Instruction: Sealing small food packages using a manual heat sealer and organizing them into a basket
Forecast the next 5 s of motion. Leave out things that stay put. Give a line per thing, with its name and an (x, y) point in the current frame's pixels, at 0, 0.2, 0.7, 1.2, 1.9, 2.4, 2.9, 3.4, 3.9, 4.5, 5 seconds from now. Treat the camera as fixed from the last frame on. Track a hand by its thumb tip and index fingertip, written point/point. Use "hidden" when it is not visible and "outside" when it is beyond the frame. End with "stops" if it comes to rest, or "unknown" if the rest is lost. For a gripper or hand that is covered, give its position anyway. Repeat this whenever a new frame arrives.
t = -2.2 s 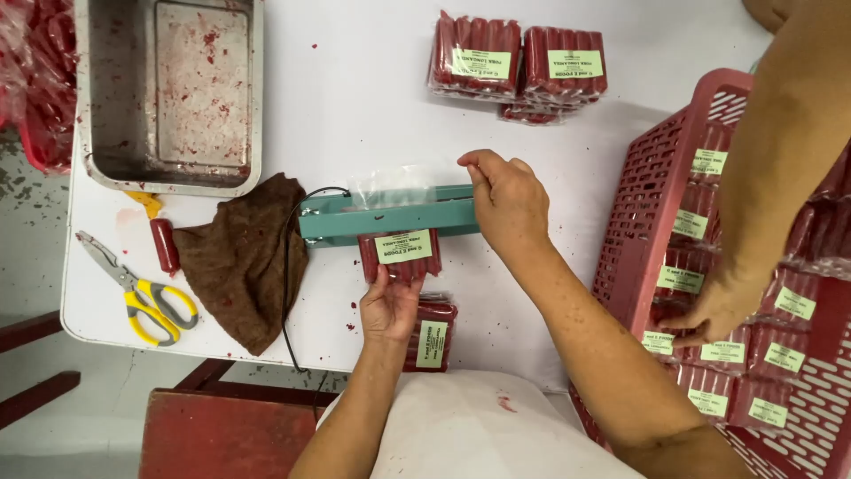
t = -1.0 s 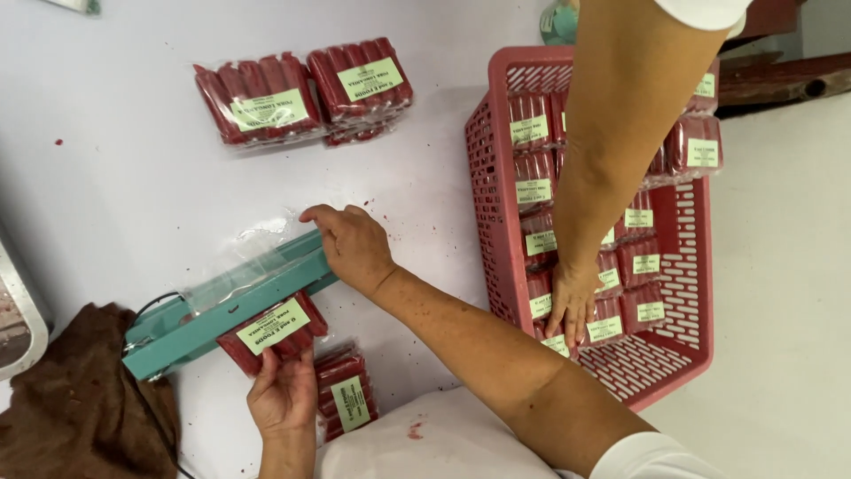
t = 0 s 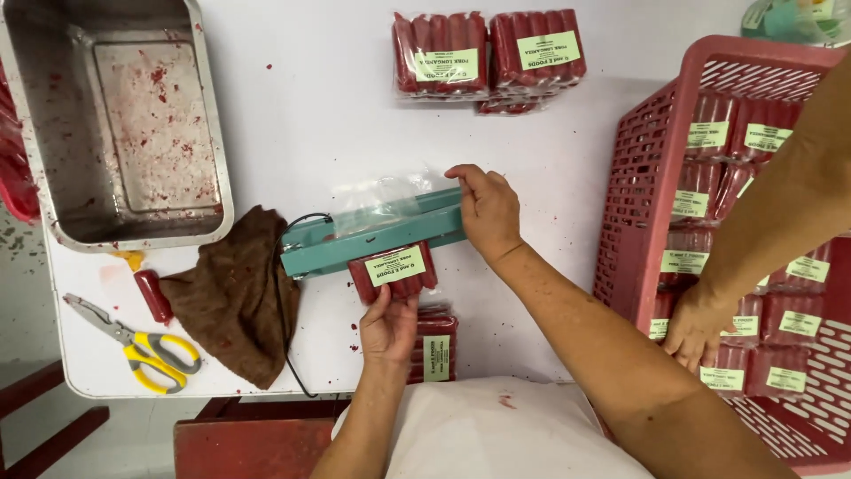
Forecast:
labeled red sausage pack: (392, 270) (392, 269) (391, 267) (404, 300) (426, 364) (431, 356) (438, 364) stops
labeled red sausage pack: (441, 55) (441, 55) (441, 55) (441, 55) (441, 55) (441, 55) (441, 55) (455, 39) (460, 366) (439, 350) (404, 263)
left hand: (385, 284)/(377, 271) (385, 283)/(376, 269) (384, 281)/(377, 268) (395, 315)/(384, 289) (436, 363)/(417, 340) (442, 353)/(424, 323) (441, 107)/(433, 13) (470, 77)/outside (455, 417)/(445, 280) (429, 354)/(432, 331) (391, 287)/(391, 274)
right hand: (470, 187)/(450, 179) (470, 183)/(451, 179) (468, 180)/(451, 177) (442, 201)/(447, 163) (481, 390)/(475, 372) (456, 325)/(459, 303) (501, 339)/(507, 352) (532, 349)/(520, 351) (503, 381)/(514, 379) (455, 252)/(454, 219) (449, 216)/(444, 214)

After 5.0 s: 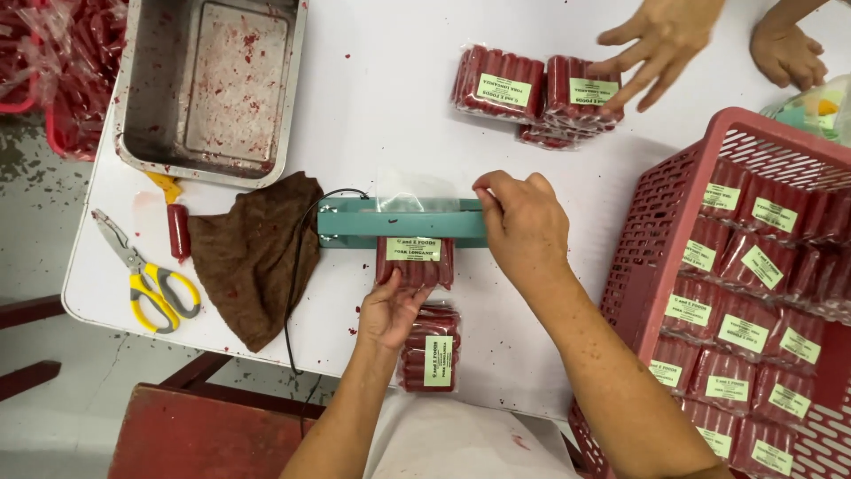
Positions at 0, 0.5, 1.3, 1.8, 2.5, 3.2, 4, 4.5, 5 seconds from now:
teal heat sealer: (415, 222) (411, 224) (407, 230) (406, 230) (406, 227) (398, 217) stops
small stack of sausage packs: (433, 322) (433, 322) (433, 322) (433, 322) (433, 322) (433, 322) (426, 324) (462, 306) (816, 388)
labeled red sausage pack: (415, 259) (409, 265) (408, 271) (408, 271) (408, 265) (412, 326) (421, 354) (452, 338) (827, 418)
left hand: (399, 277)/(401, 266) (396, 284)/(396, 273) (397, 289)/(396, 277) (397, 290)/(395, 277) (397, 282)/(397, 272) (396, 345)/(396, 310) (411, 357)/(371, 317) (449, 352)/(438, 301) outside
right hand: (484, 194)/(480, 192) (498, 191)/(492, 191) (493, 185)/(485, 189) (493, 184)/(485, 188) (494, 184)/(485, 188) (465, 277)/(455, 241) (444, 340)/(430, 320) (501, 345)/(487, 316) outside/(798, 413)

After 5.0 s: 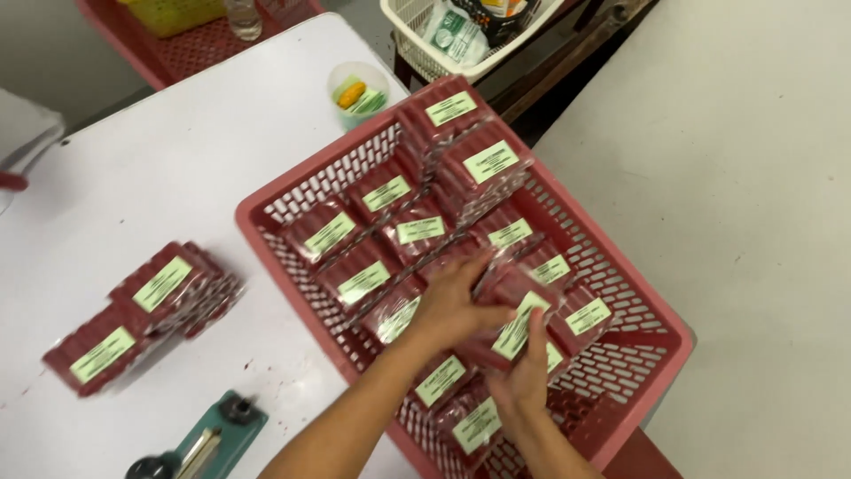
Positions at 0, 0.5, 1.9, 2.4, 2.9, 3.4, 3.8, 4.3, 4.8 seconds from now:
small stack of sausage packs: (492, 299) (508, 225) (495, 233) stops
labeled red sausage pack: (512, 317) (537, 205) (530, 207) stops
left hand: (516, 314)/(492, 246) (544, 308)/(546, 255) outside (339, 457)/(319, 429) (349, 450)/(331, 414) stops
right hand: (539, 309)/(526, 307) (562, 191)/(553, 217) unknown

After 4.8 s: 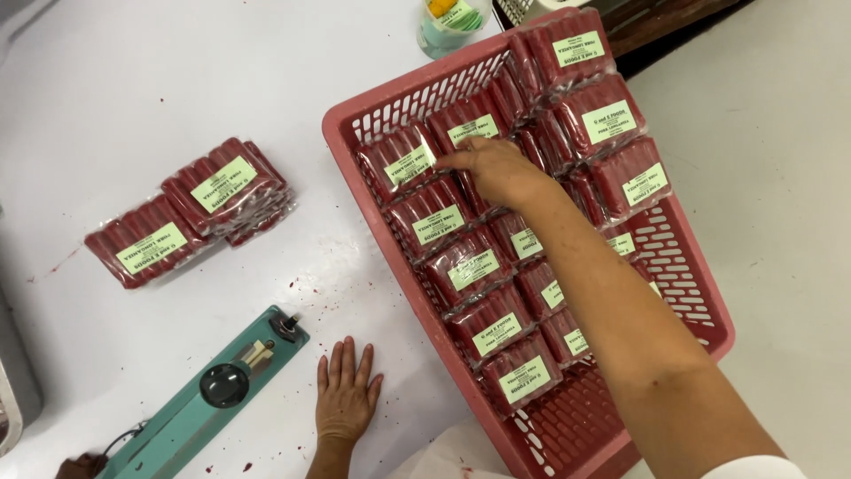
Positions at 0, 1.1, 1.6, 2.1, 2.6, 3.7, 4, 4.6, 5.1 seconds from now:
right hand: (509, 186)/(437, 168) (564, 349)/(513, 316) (585, 396)/(535, 369) (580, 389)/(533, 367) (593, 386)/(540, 365) (612, 167)/(580, 74) (606, 164)/(603, 74) (659, 316)/(645, 280) (634, 311)/(633, 262)

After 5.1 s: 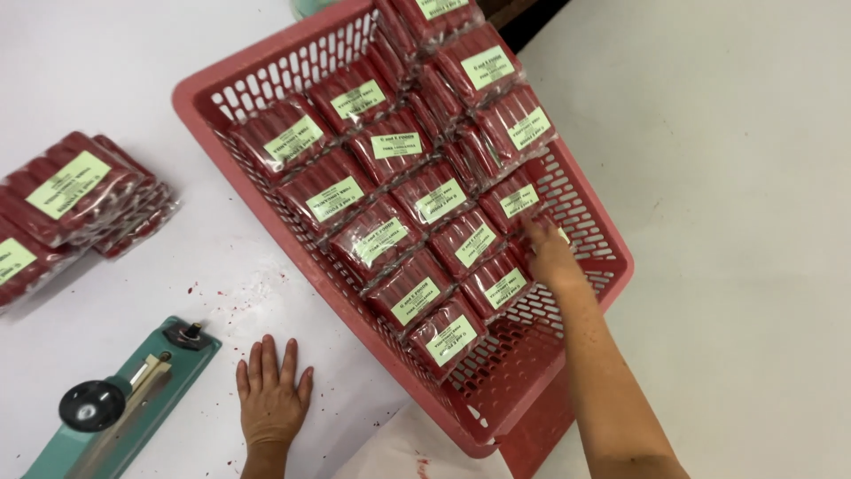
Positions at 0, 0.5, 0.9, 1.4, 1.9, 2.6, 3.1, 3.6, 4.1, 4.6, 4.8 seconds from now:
labeled red sausage pack: (62, 186) (62, 186) (62, 186) (62, 186) (62, 186) (62, 186) (74, 185) (144, 211) (262, 458) (288, 394) (293, 393)
stack of red sausage packs: (132, 217) (132, 217) (132, 217) (132, 217) (132, 217) (132, 217) (113, 222) (166, 179) (273, 386) (284, 357) (286, 355)
left hand: (309, 372)/(290, 340) (302, 373)/(288, 342) (263, 476)/(273, 462) outside outside (2, 202)/(3, 145) (83, 157)/(96, 157) (162, 212)/(138, 160) (272, 449)/(226, 376) (292, 393)/(242, 374) (279, 397)/(244, 384)
right hand: (534, 257)/(527, 212) (400, 398)/(393, 340) (354, 454)/(332, 416) outside outside (158, 269)/(201, 237) (85, 167)/(178, 200) (172, 192)/(177, 191) (272, 430)/(276, 382) (292, 376)/(328, 326) (311, 385)/(330, 344)

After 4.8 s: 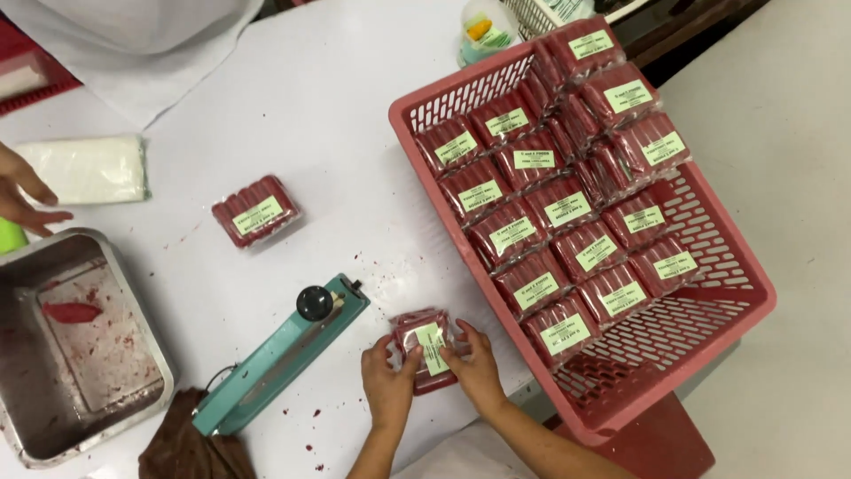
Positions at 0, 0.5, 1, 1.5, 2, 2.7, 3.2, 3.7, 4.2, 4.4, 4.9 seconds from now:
teal heat sealer: (281, 357) (281, 357) (281, 357) (281, 357) (292, 361) (302, 355) stops
labeled red sausage pack: (427, 351) (386, 416) (326, 447) (329, 454) (310, 385) (313, 382) stops
stack of red sausage packs: (422, 323) (425, 356) stops
left hand: (419, 348)/(389, 337) (375, 383)/(397, 370) (310, 446)/(317, 420) (311, 453)/(312, 432) (303, 406)/(297, 391) (306, 406)/(302, 391) (311, 404)/(304, 388) stops
right hand: (441, 349)/(457, 322) (388, 388)/(395, 376) (369, 339)/(364, 302) (354, 314)/(339, 280) (270, 335)/(261, 332) (310, 292)/(297, 296) stops

